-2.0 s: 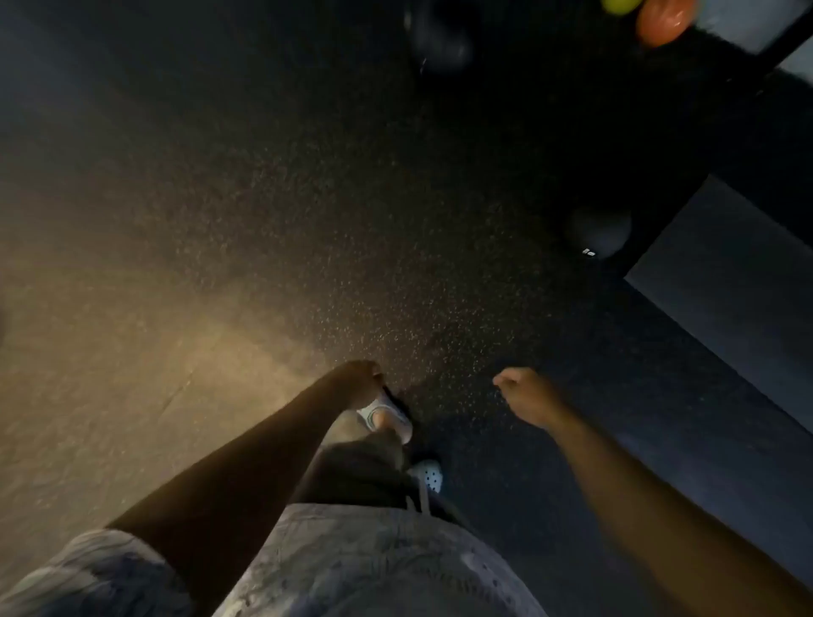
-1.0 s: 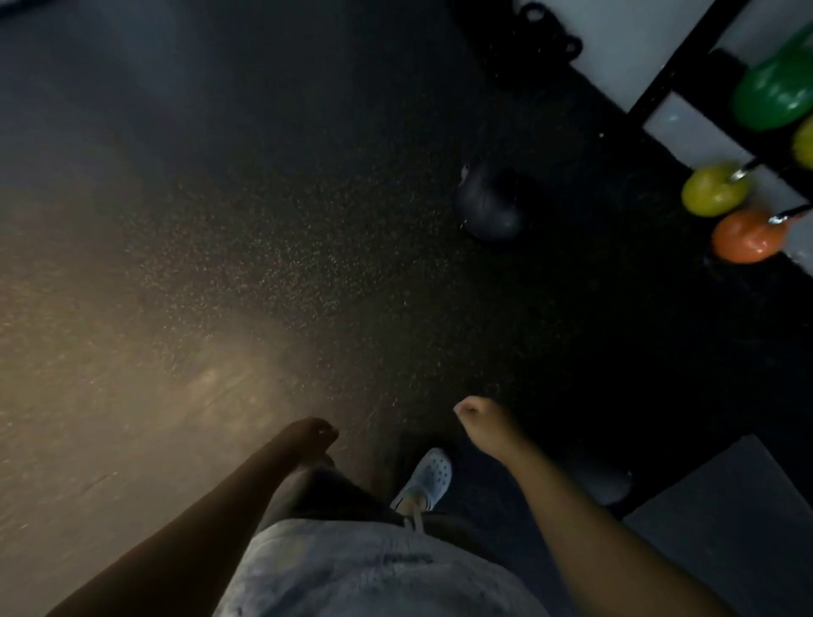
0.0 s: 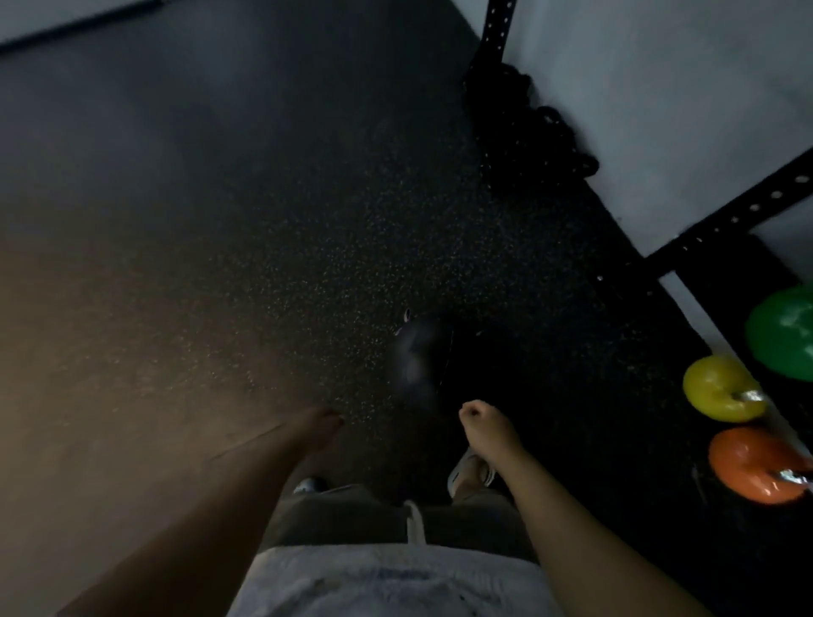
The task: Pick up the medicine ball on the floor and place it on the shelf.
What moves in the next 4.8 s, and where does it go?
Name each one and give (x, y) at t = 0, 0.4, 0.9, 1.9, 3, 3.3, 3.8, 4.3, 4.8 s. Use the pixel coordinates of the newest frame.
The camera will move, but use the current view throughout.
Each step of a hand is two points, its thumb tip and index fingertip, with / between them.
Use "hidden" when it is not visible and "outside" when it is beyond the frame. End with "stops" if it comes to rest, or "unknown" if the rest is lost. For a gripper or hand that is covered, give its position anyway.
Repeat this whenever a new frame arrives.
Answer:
black stitched medicine ball: (436, 361) (436, 361) (436, 362) (622, 166) hidden hidden hidden hidden hidden
left hand: (340, 417)/(340, 417) (403, 368)/(408, 369) (393, 335)/(393, 349) (548, 85)/(548, 121) unknown
right hand: (464, 408)/(461, 407) (484, 358)/(480, 363) (475, 334)/(475, 347) (774, 104)/(716, 144) unknown

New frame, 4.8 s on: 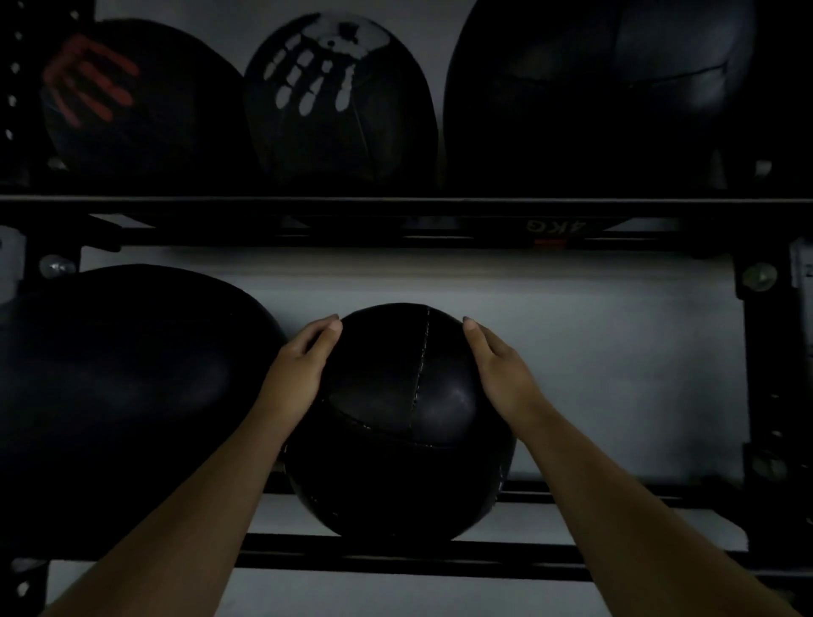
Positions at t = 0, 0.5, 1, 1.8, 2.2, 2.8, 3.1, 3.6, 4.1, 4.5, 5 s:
black stitched medicine ball: (400, 424) (432, 415) stops
large black wall ball: (600, 89) (600, 89) (600, 89) (593, 91) (591, 90) (653, 7) outside outside outside (772, 342) (680, 406)
left hand: (337, 322)/(347, 315) (372, 287)/(380, 296) (586, 172)/(583, 187) outside/(480, 7) outside/(482, 25) outside outside outside outside/(662, 191) (786, 272)/(630, 294) (733, 338)/(628, 296)
right hand: (467, 319)/(459, 316) (524, 281)/(515, 297) (781, 130)/(746, 169) outside/(710, 21) outside/(683, 32) outside outside unknown

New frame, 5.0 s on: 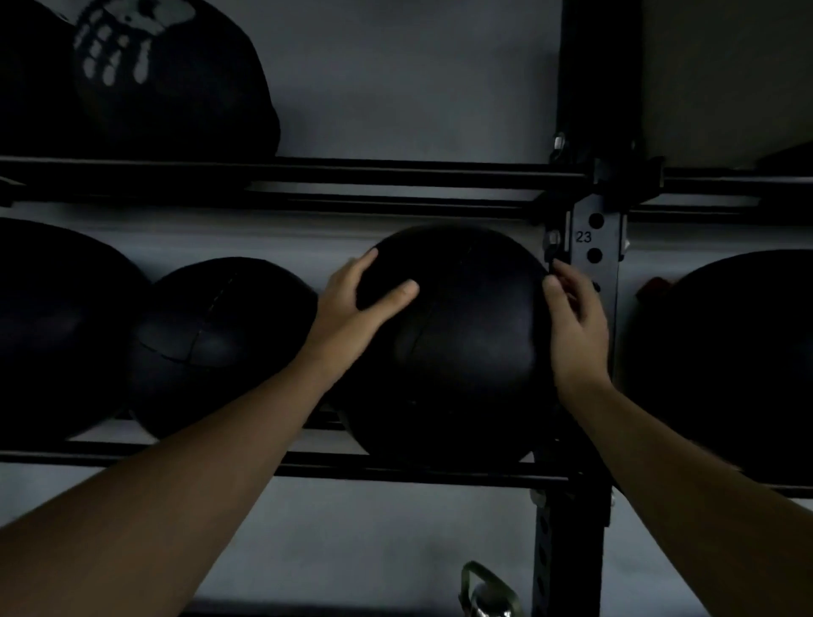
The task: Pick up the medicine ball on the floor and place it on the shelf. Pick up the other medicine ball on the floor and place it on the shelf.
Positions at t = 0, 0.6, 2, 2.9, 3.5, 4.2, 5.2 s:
large black wall ball: (445, 346) (493, 359) hidden hidden hidden hidden hidden
left hand: (411, 284)/(381, 252) (420, 285)/(386, 251) outside unknown
right hand: (548, 277)/(547, 263) (519, 277)/(520, 253) unknown

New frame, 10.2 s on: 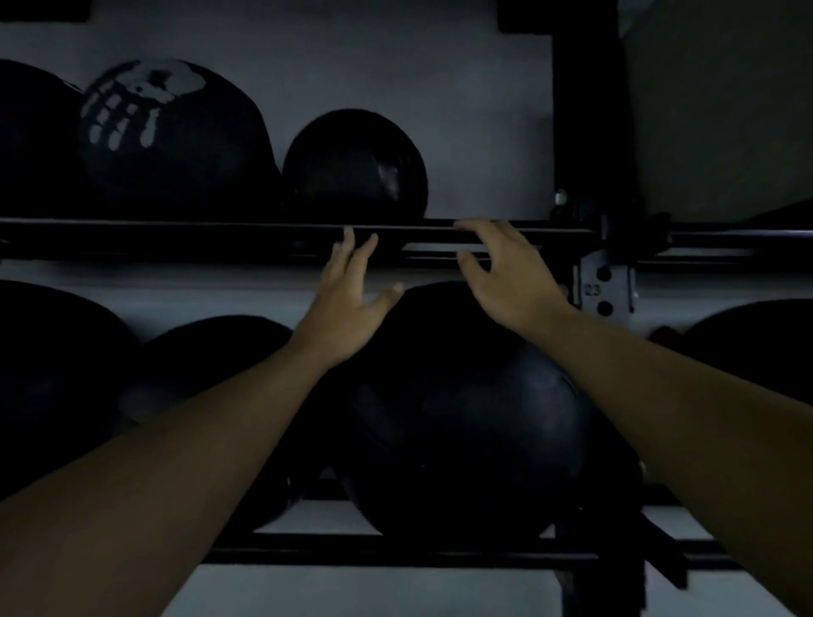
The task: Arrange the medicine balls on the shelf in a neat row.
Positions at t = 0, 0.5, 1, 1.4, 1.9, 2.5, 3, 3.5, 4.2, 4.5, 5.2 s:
black stitched medicine ball: (216, 401) (216, 401) (216, 401) (216, 401) (216, 401) (216, 401) (202, 426) (222, 423) (213, 425) (212, 426) (205, 423)
large black wall ball: (464, 413) (454, 411) (466, 405) (464, 409) (472, 414) (452, 420) (354, 407) stops
left hand: (402, 283)/(374, 235) (448, 374)/(392, 311) (451, 312)/(392, 298) (445, 315)/(392, 309) (430, 320)/(382, 313) (304, 332)/(289, 315) (159, 315)/(162, 316) (162, 327)/(172, 354) (167, 334)/(184, 322) (166, 337)/(184, 321) outside
right hand: (461, 252)/(457, 228) (490, 365)/(537, 318) (488, 307)/(511, 286) (475, 323)/(491, 289) (476, 321)/(484, 288) (361, 324)/(375, 300) (182, 349)/(257, 335) (201, 326)/(241, 313) (225, 331)/(244, 322) (223, 332)/(249, 321) (33, 327)/(80, 307)

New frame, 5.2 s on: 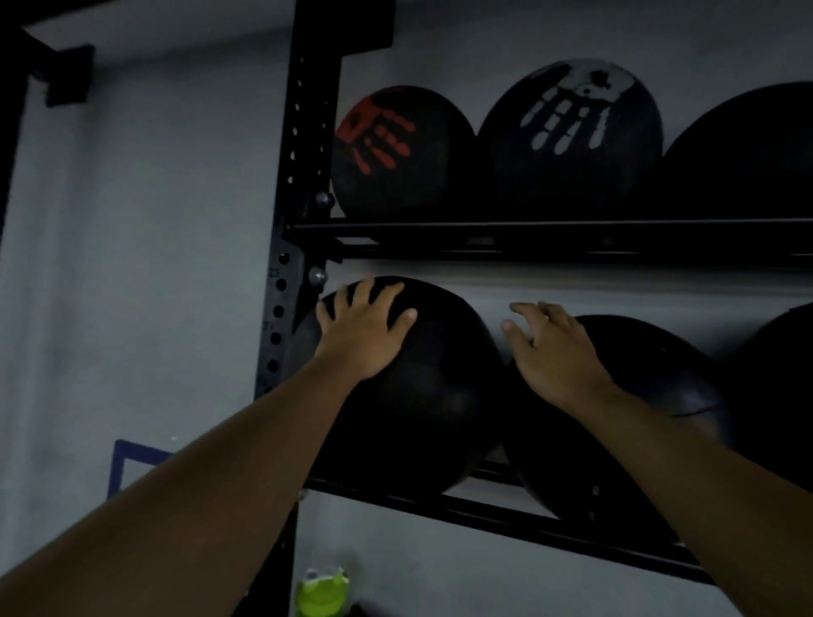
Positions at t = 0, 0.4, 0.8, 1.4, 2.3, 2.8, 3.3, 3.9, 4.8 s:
left hand: (413, 309)/(399, 283) (343, 308)/(343, 284) (340, 304)/(338, 288) (348, 310)/(338, 289) (688, 289)/(683, 283) (811, 191)/(784, 201) outside/(760, 89) (798, 91)/(756, 93) (806, 113)/(781, 83)
right hand: (507, 322)/(511, 304) (401, 315)/(439, 293) (401, 309)/(431, 288) (411, 317)/(441, 293) outside/(800, 255) outside outside outside outside

